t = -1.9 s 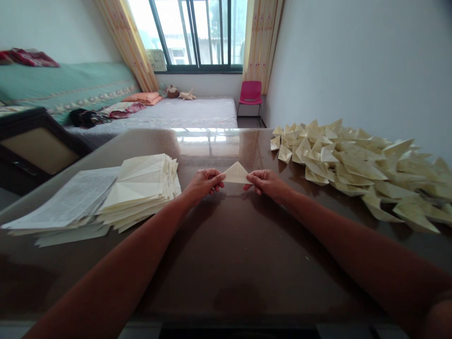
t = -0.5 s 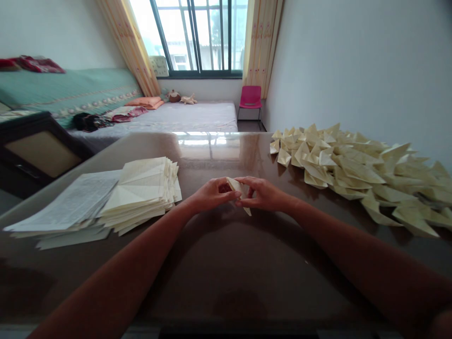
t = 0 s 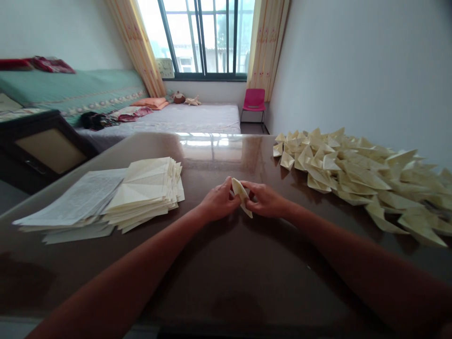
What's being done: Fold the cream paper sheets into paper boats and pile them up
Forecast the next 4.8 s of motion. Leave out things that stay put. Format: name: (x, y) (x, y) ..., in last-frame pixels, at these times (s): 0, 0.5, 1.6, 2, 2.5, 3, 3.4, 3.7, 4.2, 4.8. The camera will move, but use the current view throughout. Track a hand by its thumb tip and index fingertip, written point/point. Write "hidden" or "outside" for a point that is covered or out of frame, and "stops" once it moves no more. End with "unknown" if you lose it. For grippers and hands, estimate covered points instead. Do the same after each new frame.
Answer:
left hand: (241, 197)/(239, 190) (239, 195)/(239, 188) (231, 203)/(234, 203) (237, 200)/(245, 196) (237, 200)/(244, 190) (239, 201)/(244, 192) (236, 199)/(241, 194) (237, 208)/(241, 202) (234, 198)/(235, 201) (233, 192)/(236, 188)
right hand: (244, 203)/(234, 187) (245, 192)/(239, 188) (257, 202)/(249, 203) (251, 202)/(249, 202) (245, 201)/(244, 199) (244, 206)/(244, 207) (252, 209)/(244, 199) (252, 208)/(244, 199) (248, 196)/(246, 199) (245, 192)/(244, 188)

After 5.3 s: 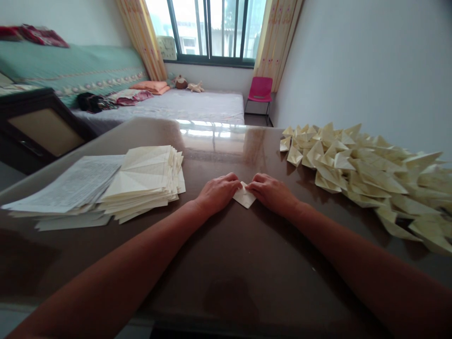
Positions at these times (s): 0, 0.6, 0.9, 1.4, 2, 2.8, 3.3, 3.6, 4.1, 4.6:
cream folded paper boat: (244, 196) (246, 195) (244, 194) (244, 196) (247, 179) (247, 193) stops
left hand: (240, 189)/(242, 190) (236, 192)/(241, 194) (233, 193)/(238, 195) (237, 193)/(243, 181) (241, 186)/(238, 181) (240, 198)/(243, 200) (240, 188)/(241, 187) (241, 187)/(242, 184) (241, 189)/(246, 184) (241, 194)/(246, 193)
right hand: (250, 190)/(249, 192) (263, 203)/(257, 203) (252, 192)/(256, 190) (250, 193)/(253, 191) (249, 187)/(251, 184) (256, 201)/(254, 198) (253, 191)/(255, 196) (252, 190)/(253, 187) (251, 190)/(249, 186) (252, 195)/(246, 188)

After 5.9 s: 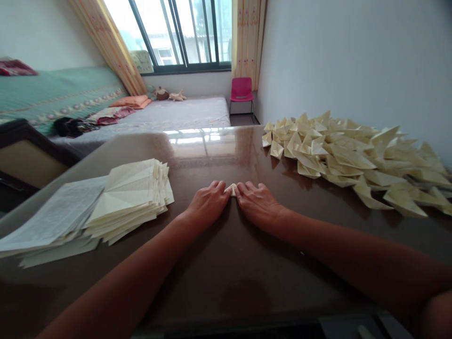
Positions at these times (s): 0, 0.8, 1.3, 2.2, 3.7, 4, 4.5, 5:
left hand: (226, 197)/(231, 192) (228, 193)/(234, 182) (228, 189)/(232, 174) (231, 191)/(233, 176) (231, 202)/(233, 197) (232, 201)/(233, 198) (231, 200)/(227, 203) (233, 198)/(230, 195)
right hand: (243, 198)/(238, 194) (233, 195)/(233, 186) (230, 191)/(229, 181) (235, 188)/(231, 183) (234, 197)/(232, 194) (236, 203)/(228, 198) (234, 203)/(232, 201) (234, 196)/(232, 182)

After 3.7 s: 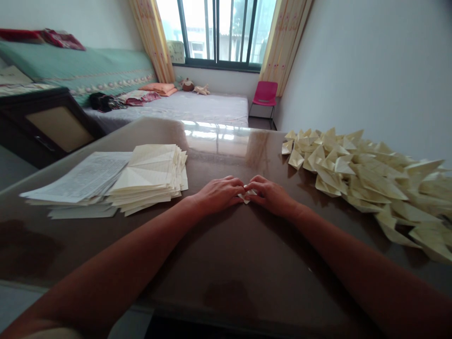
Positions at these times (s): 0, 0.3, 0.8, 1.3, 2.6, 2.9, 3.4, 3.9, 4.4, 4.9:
cream folded paper boat: (246, 196) (245, 194) (245, 193) (248, 193) (248, 191) (249, 192) (248, 193) (244, 176) (249, 168) (244, 180)
left hand: (244, 201)/(246, 196) (245, 200)/(245, 197) (245, 199)/(239, 201) (246, 198)/(243, 194) (246, 185)/(245, 186) (244, 187)/(244, 186) (242, 189)/(242, 188) (235, 173)/(232, 174) (231, 169)/(228, 170) (248, 192)/(243, 184)
right hand: (247, 197)/(244, 193) (249, 203)/(241, 196) (247, 203)/(245, 200) (247, 196)/(246, 182) (249, 186)/(245, 188) (249, 186)/(246, 188) (249, 187)/(248, 189) (256, 176)/(256, 175) (270, 165)/(271, 164) (255, 175)/(256, 175)

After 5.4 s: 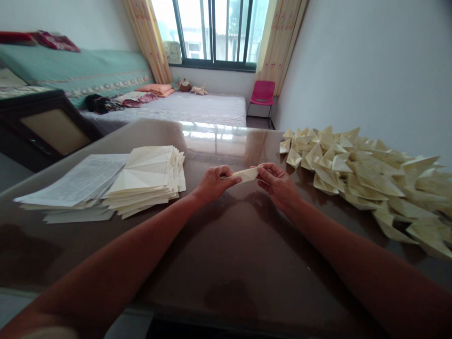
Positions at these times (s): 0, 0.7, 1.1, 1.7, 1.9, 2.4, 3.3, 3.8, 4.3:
cream paper sheet: (143, 169) (143, 169) (143, 169) (143, 169) (143, 169) (143, 169) (143, 170) (193, 180) (247, 189)
left hand: (241, 179)/(232, 182) (246, 189)/(236, 184) (239, 186)/(236, 181) (236, 186)/(239, 186) (235, 185)/(239, 185) (216, 189)/(220, 179) (145, 196)/(143, 173) unknown
right hand: (260, 168)/(261, 170) (249, 183)/(254, 184) (255, 175)/(255, 180) (308, 151)/(311, 154) (273, 166)/(276, 169) (257, 187)/(258, 189) (259, 190)/(257, 190) (259, 190)/(257, 190) (259, 196)/(250, 177)

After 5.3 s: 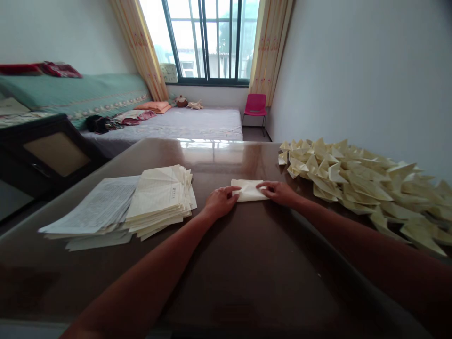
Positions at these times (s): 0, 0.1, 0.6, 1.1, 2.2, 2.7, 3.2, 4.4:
cream paper sheet: (249, 190) (249, 190) (248, 187) (247, 185) (250, 186) (251, 186) (251, 183) (250, 222)
left hand: (238, 194)/(239, 188) (238, 194)/(239, 191) (235, 193)/(239, 192) (236, 193)/(238, 189) (251, 209)/(257, 199) (243, 203)/(246, 197) (243, 201)/(247, 198) (245, 208)/(245, 196)
right hand: (263, 191)/(258, 185) (262, 191)/(257, 189) (259, 187)/(256, 187) (260, 187)/(257, 187) (253, 209)/(251, 193) (269, 184)/(264, 180) (260, 184)/(260, 179) (253, 201)/(249, 205)

